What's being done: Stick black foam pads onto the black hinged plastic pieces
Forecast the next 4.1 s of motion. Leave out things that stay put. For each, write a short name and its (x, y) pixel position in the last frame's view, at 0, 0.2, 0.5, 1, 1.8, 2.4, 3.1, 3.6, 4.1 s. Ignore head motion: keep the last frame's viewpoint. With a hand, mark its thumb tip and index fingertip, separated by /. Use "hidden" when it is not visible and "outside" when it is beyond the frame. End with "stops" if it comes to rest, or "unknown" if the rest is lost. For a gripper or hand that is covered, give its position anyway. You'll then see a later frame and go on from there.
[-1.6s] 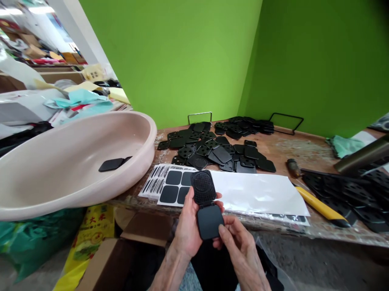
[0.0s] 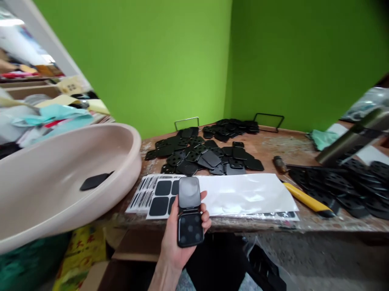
black hinged plastic piece: (190, 210) (192, 212) (205, 215) (210, 205) (231, 184) (228, 180) (225, 183) (226, 182) (227, 186)
left hand: (186, 197)/(207, 193) (186, 197)/(210, 193) (196, 197)/(205, 194) (213, 209)/(204, 196) (217, 200)/(212, 195) (229, 210)/(232, 226) (211, 224)/(215, 231) (218, 210)/(221, 217) (218, 191)/(223, 193)

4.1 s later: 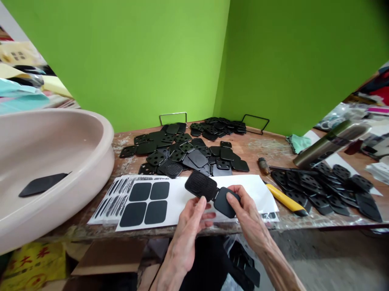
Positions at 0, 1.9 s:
left hand: (205, 198)/(209, 199) (84, 232)/(90, 216)
right hand: (229, 193)/(224, 194) (222, 216)/(220, 211)

